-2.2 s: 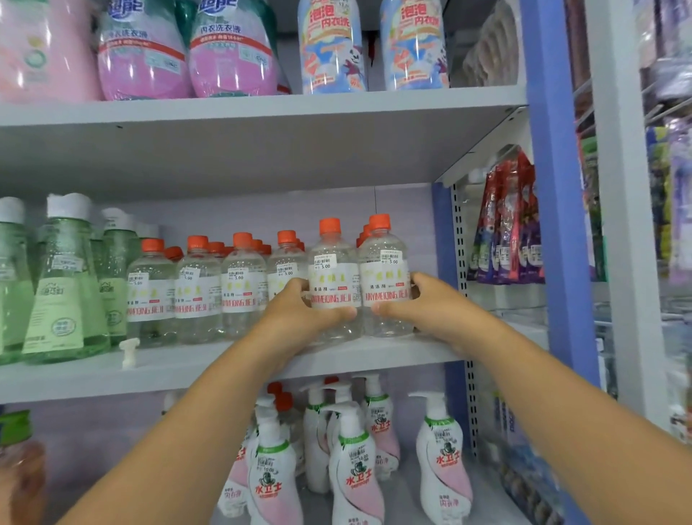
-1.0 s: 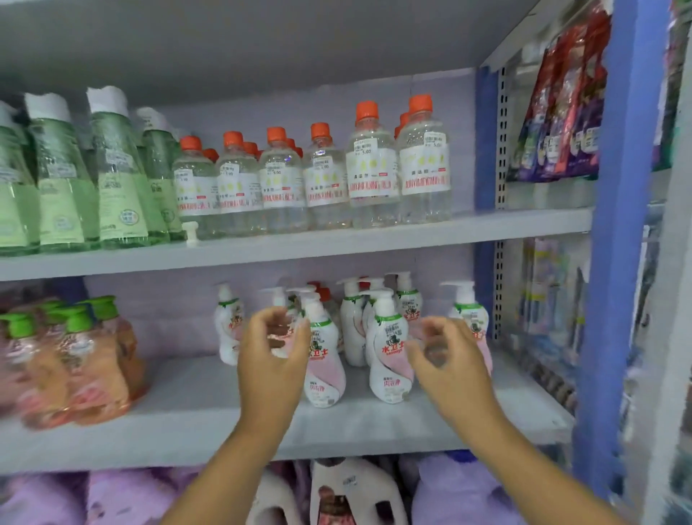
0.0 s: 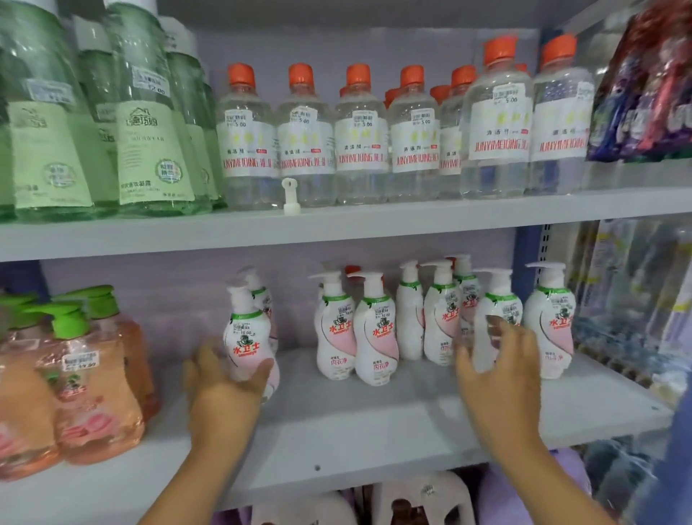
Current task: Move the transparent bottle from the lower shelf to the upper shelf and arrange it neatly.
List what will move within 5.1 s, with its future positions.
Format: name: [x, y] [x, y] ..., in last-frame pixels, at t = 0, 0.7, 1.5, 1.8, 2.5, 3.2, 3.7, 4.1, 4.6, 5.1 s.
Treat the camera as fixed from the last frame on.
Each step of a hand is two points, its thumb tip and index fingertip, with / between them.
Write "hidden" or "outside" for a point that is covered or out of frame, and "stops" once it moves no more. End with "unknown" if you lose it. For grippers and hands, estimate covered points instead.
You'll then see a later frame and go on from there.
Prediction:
clear bottle with orange cap: [380, 305] [380, 305] [380, 317] [343, 356] [317, 372] [326, 376] [428, 169] [401, 105] [373, 130] [374, 132]
clear bottle with orange cap: [353, 286] [353, 286] [353, 286] [353, 286] [367, 327] [403, 366] [586, 142] [497, 98] [444, 122] [434, 134]
white and pink pump bottle: [335, 333] [312, 329] [291, 337] stops
white and pink pump bottle: [375, 336] [463, 349] [501, 349] stops
left hand: [268, 366]/[229, 349] [324, 328]/[305, 309] [399, 313]/[375, 292] [363, 351]/[338, 310] [329, 400]/[312, 351] [356, 410]/[320, 365] [502, 221]/[432, 156] [458, 118]/[401, 99] [404, 138]/[352, 142] [410, 146]/[360, 130]
right hand: [457, 348]/[485, 324] [435, 355]/[465, 343] [423, 357]/[431, 334] [368, 308]/[379, 288] [360, 339]/[358, 332] [387, 403]/[408, 361] [569, 215]/[577, 166] [478, 131]/[497, 143] [416, 156]/[476, 124] [463, 36]/[447, 29]

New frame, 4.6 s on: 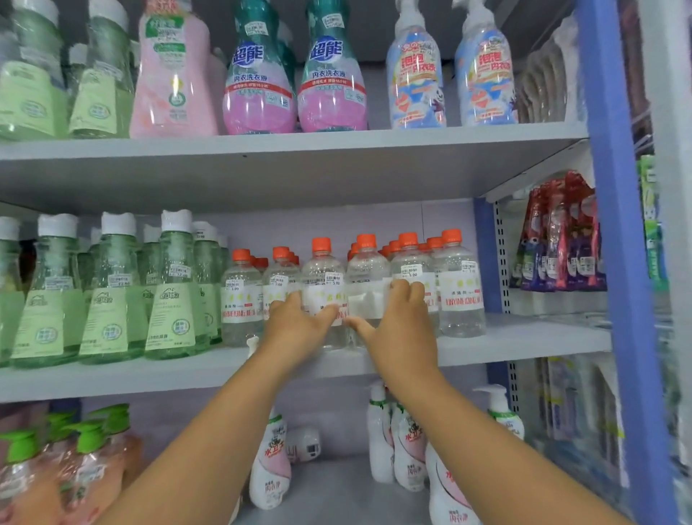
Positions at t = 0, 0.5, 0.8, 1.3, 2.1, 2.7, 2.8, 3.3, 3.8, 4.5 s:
white and pink pump bottle: [304, 444] [304, 444] [304, 444] [304, 444] [304, 444] [304, 444] [304, 444] [301, 440] [308, 461] [253, 469]
white and pink pump bottle: [409, 444] [409, 444] [409, 444] [409, 444] [409, 444] [409, 444] [409, 444] [409, 444] [409, 444] [393, 428]
left hand: [338, 303]/[309, 300] [341, 309]/[313, 294] [339, 307]/[312, 292] [338, 307]/[315, 292] [346, 316]/[316, 301] [317, 508]/[300, 484] [305, 502]/[289, 484] [292, 504]/[280, 483] [324, 468]/[310, 447] [276, 477]/[242, 441]
right hand: [345, 316]/[389, 292] [373, 240]/[370, 229] [355, 242]/[371, 246] [355, 242]/[366, 243] [364, 319]/[388, 308] [341, 501]/[355, 479] [330, 492]/[345, 468] [299, 459]/[305, 426] [318, 491]/[321, 473] [374, 434]/[410, 411]

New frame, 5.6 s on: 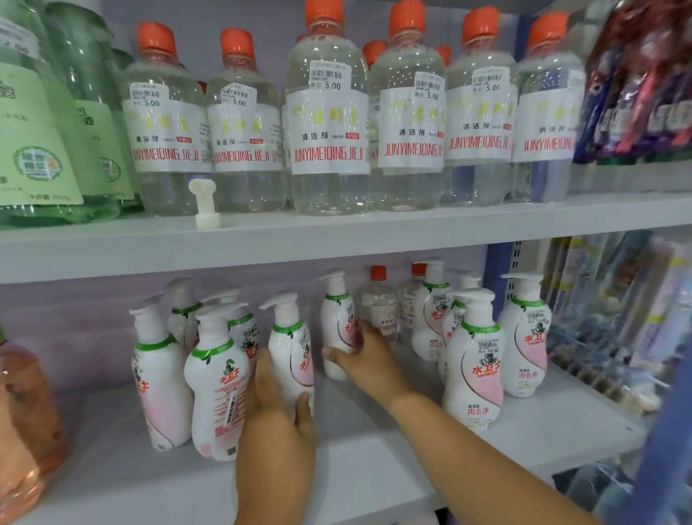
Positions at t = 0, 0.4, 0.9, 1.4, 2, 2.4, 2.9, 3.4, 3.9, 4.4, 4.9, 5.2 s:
clear bottle with orange cap: [379, 306] [379, 306] [386, 302] [381, 319] [347, 392] [338, 398] [343, 478] hidden outside [59, 83] [72, 82] [95, 89]
clear bottle with orange cap: [414, 300] [414, 300] [423, 300] [423, 302] [385, 333] [408, 384] [442, 431] [407, 166] [207, 10] [224, 97] [242, 121] [248, 125]
left hand: [305, 397]/[265, 348] [383, 346]/[384, 327] [391, 311]/[386, 308] [389, 329]/[375, 315] [365, 403]/[333, 352] [370, 455]/[335, 387] [370, 519]/[323, 461] unknown
right hand: [324, 352]/[339, 329] [382, 347]/[401, 315] [390, 324]/[405, 321] [405, 319]/[413, 322] [367, 355]/[378, 348] [381, 440]/[406, 389] [412, 503]/[435, 427] unknown

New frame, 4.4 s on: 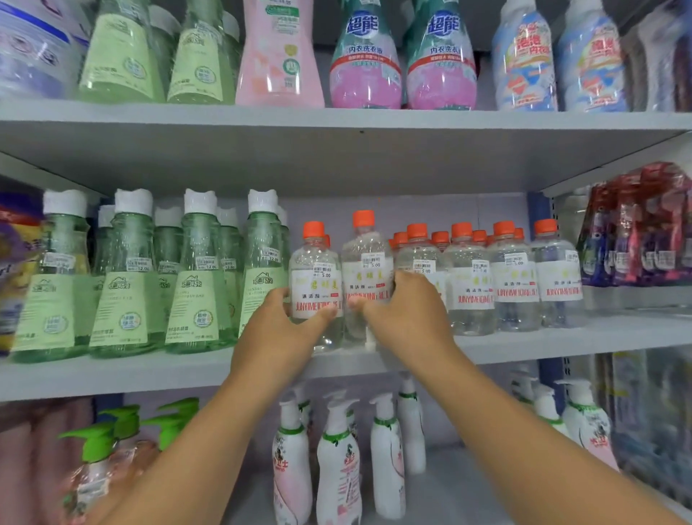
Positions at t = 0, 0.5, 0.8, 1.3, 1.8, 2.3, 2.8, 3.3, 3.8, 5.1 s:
white and pink pump bottle: [525, 424] [525, 424] [525, 424] [525, 424] [525, 424] [525, 424] [525, 424] [525, 424] [525, 424] [465, 467]
white and pink pump bottle: [587, 428] [587, 428] [587, 428] [587, 428] [587, 428] [604, 439] [639, 440] [646, 437] [646, 438] [639, 418]
white and pink pump bottle: [549, 417] [549, 417] [549, 417] [549, 417] [563, 449] [562, 457] [595, 456] [611, 454] [617, 451] [594, 431]
left hand: [334, 304]/[304, 291] [339, 304]/[308, 291] [340, 301]/[319, 297] [373, 358]/[363, 333] [585, 488]/[544, 453] [562, 492]/[542, 458] [615, 503]/[574, 456] [638, 507]/[592, 468] [615, 491]/[597, 464] [487, 493]/[450, 442]
right hand: [347, 297]/[369, 294] [353, 305]/[393, 272] [359, 303]/[394, 262] [429, 344]/[439, 312] [626, 473]/[633, 453] [587, 476]/[594, 445] [629, 480]/[638, 441] [627, 476]/[641, 439] [627, 477]/[640, 442] [484, 442]/[528, 423]

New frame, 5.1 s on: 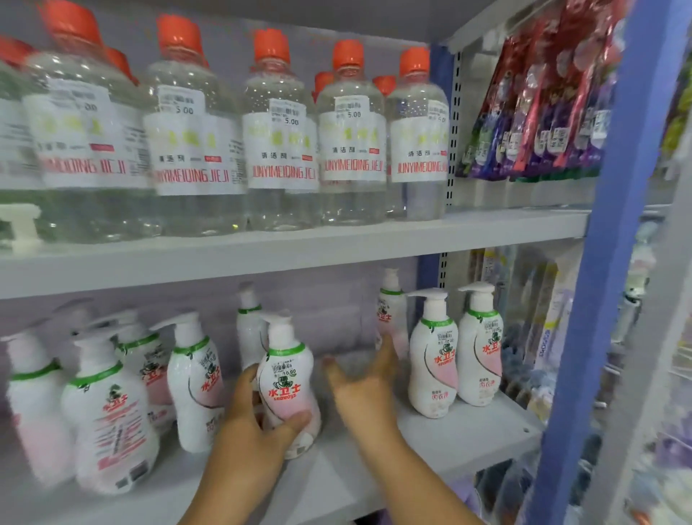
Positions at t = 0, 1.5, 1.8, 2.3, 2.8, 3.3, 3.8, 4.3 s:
white and pink pump bottle: [287, 392] [428, 399] [432, 397] [457, 388] [463, 388] [463, 385] [461, 378] [461, 378]
white and pink pump bottle: [391, 319] [502, 386] [498, 381] [505, 374] [511, 368] [513, 361] [509, 368] [509, 368]
left hand: [310, 416]/[274, 366] [461, 438]/[414, 387] [436, 451]/[421, 406] [465, 436]/[442, 393] [467, 433]/[444, 393] [466, 427]/[443, 391] [309, 429]/[301, 408] [215, 418]/[184, 381]
right hand: [324, 359]/[382, 333] [484, 396]/[530, 345] [480, 419]/[519, 372] [493, 411]/[532, 370] [498, 393]/[535, 358] [504, 385]/[537, 350] [434, 441]/[441, 395] [232, 363]/[267, 327]

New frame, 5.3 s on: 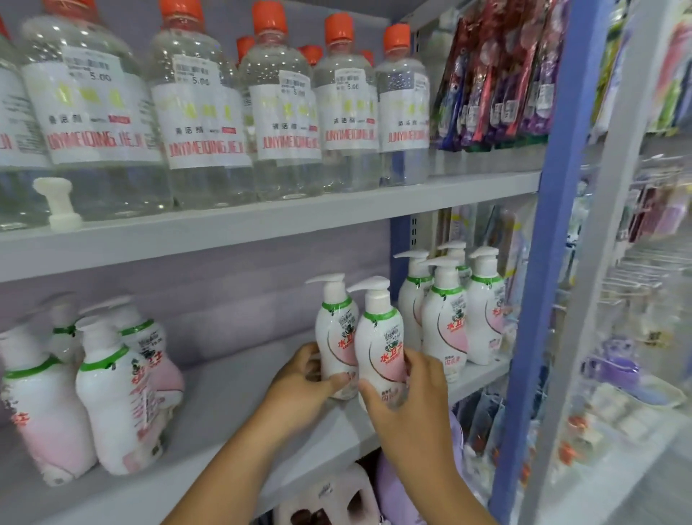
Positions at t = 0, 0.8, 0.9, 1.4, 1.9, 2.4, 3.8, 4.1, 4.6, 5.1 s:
white and pink pump bottle: [45, 417] [45, 417] [45, 417] [45, 417] [45, 413] [138, 406] [321, 346] [326, 342] [326, 340] [324, 347]
white and pink pump bottle: [121, 406] [121, 406] [121, 406] [121, 406] [135, 399] [266, 389] [356, 365] [358, 361] [357, 363] [356, 367]
white and pink pump bottle: [381, 350] [406, 343] stops
white and pink pump bottle: [338, 341] [376, 324] [376, 321] [373, 313] stops
left hand: [346, 379]/[334, 348] [376, 358]/[375, 335] [376, 357]/[376, 333] [214, 409]/[219, 388] [66, 445]/[43, 399] [168, 437]/[144, 409] [325, 376]/[326, 349] [331, 370]/[333, 346] [330, 368]/[332, 349] [68, 360]/[44, 344]
right hand: [358, 383]/[395, 349] [383, 373]/[424, 347] [382, 376]/[424, 345] [283, 419]/[295, 390] [85, 448]/[111, 394] [233, 430]/[243, 378] [330, 401]/[372, 368] [335, 399]/[378, 365] [333, 400]/[384, 361] [149, 388]/[186, 346]

